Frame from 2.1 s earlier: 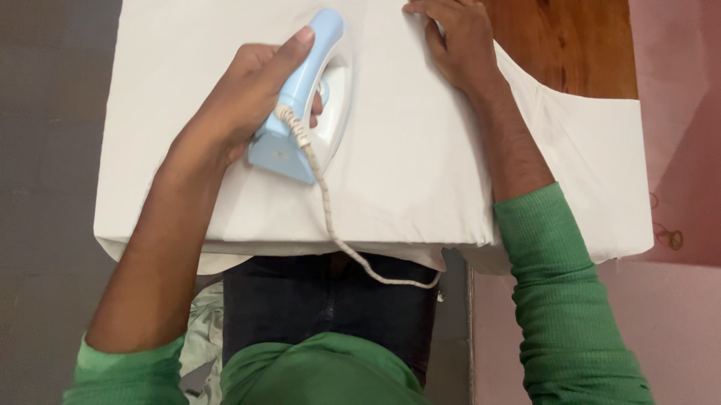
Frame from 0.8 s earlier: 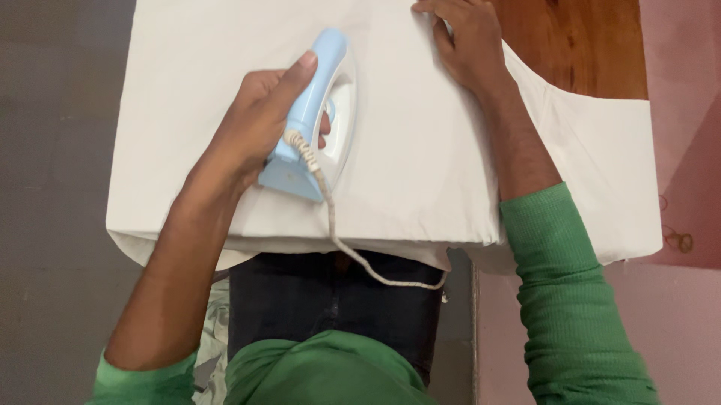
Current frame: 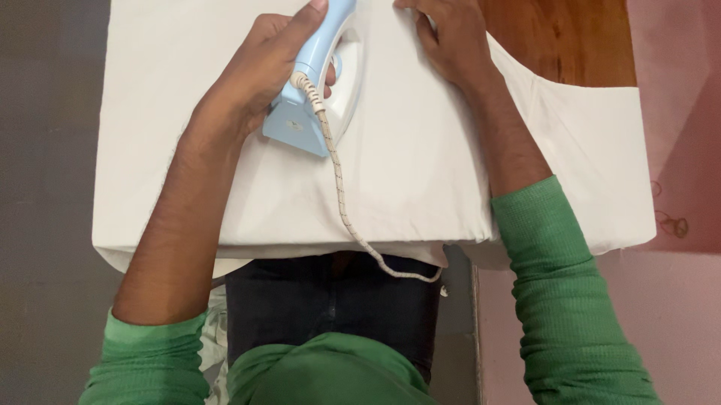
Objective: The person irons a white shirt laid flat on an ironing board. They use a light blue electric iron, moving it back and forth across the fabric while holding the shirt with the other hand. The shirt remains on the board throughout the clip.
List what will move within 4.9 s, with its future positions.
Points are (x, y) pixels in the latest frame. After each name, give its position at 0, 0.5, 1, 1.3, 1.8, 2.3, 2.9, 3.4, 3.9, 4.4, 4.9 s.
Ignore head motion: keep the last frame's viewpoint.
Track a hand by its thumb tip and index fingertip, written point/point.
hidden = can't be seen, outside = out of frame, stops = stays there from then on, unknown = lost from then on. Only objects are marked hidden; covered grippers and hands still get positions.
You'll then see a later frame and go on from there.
light blue and white electric iron: (319, 73) (308, 135) (308, 180) (327, 175) (358, 144) (362, 135) (339, 172) (325, 181) (323, 119) (324, 58) (318, 122)
left hand: (320, 5)/(330, 65) (311, 84)/(315, 138) (307, 145)/(298, 198) (332, 138)/(325, 188) (377, 95)/(366, 146) (382, 83)/(371, 138) (355, 127)/(353, 173) (327, 132)/(340, 180) (325, 56)/(339, 112) outside/(336, 38) (317, 61)/(335, 112)

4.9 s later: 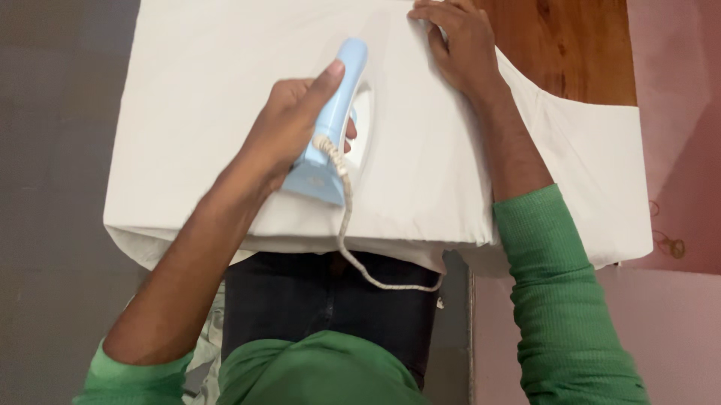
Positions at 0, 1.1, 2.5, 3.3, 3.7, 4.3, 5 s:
light blue and white electric iron: (333, 124) (296, 82) (284, 188) (387, 176) (398, 173) (350, 228) (365, 125)
left hand: (338, 66)/(349, 116) (303, 37)/(315, 61) (282, 176)/(294, 189) (424, 156)/(404, 177) (438, 158)/(417, 181) (374, 228)/(374, 237) (397, 87)/(391, 118)

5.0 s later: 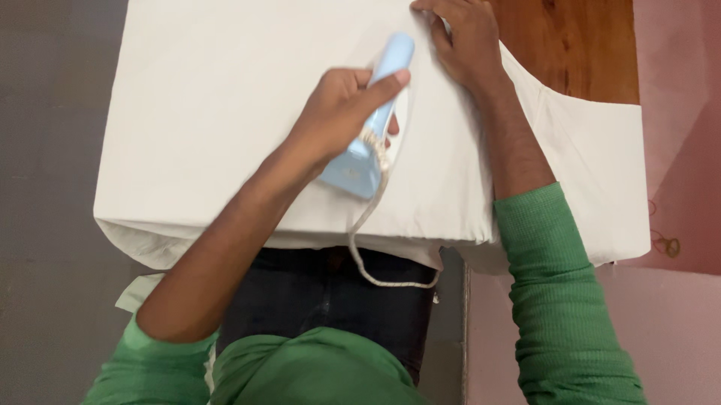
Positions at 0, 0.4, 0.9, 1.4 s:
light blue and white electric iron: (370, 118) (369, 51) (350, 87) (305, 152)
left hand: (403, 79)/(395, 111) outside/(394, 19) (374, 37)/(365, 83) (316, 116)/(322, 153)

